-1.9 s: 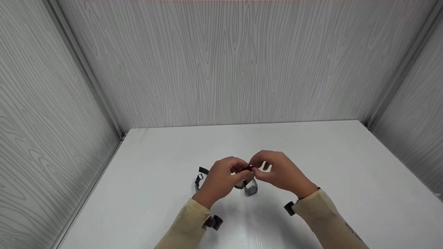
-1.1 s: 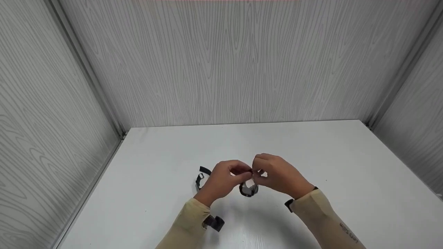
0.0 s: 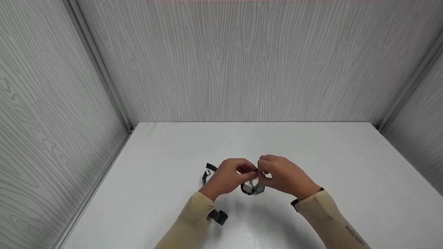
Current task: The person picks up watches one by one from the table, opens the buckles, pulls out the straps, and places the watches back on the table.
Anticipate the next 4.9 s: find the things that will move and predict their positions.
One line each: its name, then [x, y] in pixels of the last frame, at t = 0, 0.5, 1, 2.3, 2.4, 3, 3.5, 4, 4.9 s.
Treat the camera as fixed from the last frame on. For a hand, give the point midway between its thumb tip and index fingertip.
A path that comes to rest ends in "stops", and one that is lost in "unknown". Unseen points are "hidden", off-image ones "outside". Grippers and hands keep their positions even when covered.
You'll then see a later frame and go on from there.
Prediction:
black wristwatch: [249, 185] [247, 181] [249, 183] [252, 178] [252, 179] [255, 175] [251, 181] [253, 174] [256, 170]
left hand: [256, 170] [254, 168] [255, 169] [253, 168] [253, 168] [252, 161] [255, 170] [254, 162] [257, 158]
right hand: [262, 172] [254, 169] [258, 171] [254, 167] [256, 166] [257, 157] [256, 168] [255, 159] [255, 153]

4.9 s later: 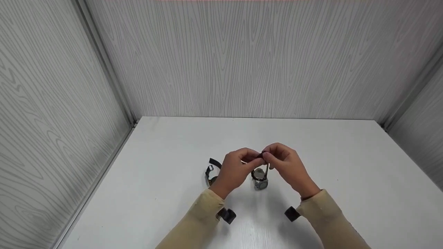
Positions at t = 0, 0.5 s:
left hand: [261, 157] [258, 167]

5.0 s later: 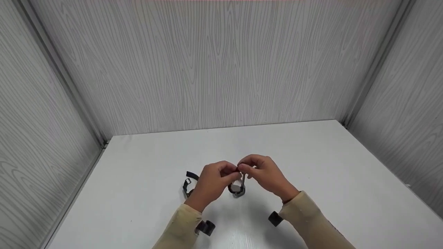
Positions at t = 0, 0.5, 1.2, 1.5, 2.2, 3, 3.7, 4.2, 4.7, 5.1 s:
black wristwatch: [237, 182] [235, 180] [235, 181] [236, 177] [232, 176] [232, 173] [230, 178] [229, 179] [230, 183] [230, 185]
left hand: [238, 170] [237, 168] [238, 168] [237, 164] [233, 164] [232, 163] [230, 169] [230, 171] [231, 173] [232, 174]

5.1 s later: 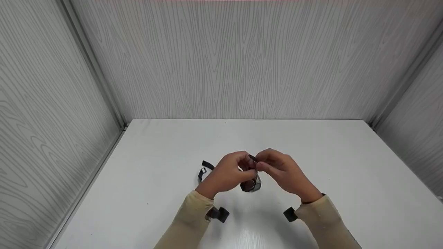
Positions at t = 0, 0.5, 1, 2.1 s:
black wristwatch: [249, 178] [249, 178] [253, 174] [252, 169]
left hand: [252, 167] [251, 167] [256, 163] [254, 154]

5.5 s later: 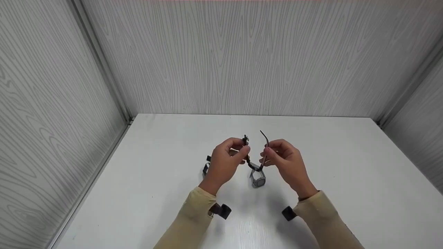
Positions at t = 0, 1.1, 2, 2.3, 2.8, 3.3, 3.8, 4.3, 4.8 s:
black wristwatch: [255, 160] [239, 165] [235, 172] stops
left hand: [247, 143] [230, 147] [227, 159] [226, 156] [228, 141] [228, 142] [230, 146] [231, 149] [232, 150]
right hand: [261, 146] [242, 152] [239, 159] [240, 159] [267, 150] [279, 144] [269, 162] [262, 175] [260, 176]

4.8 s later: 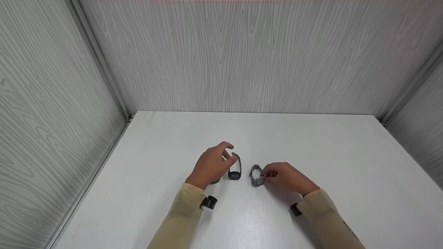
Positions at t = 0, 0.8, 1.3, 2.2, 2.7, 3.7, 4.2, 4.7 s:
gray wristwatch: [257, 176] [260, 171] [262, 163] [264, 151] [261, 150] [256, 154] [256, 156] [256, 160]
left hand: [232, 149] [233, 150] [233, 150] [235, 149] [240, 147] [251, 153] [250, 155] [254, 152]
right hand: [261, 175] [262, 173] [263, 167] [264, 158] [263, 158] [259, 164] [262, 147] [260, 153]

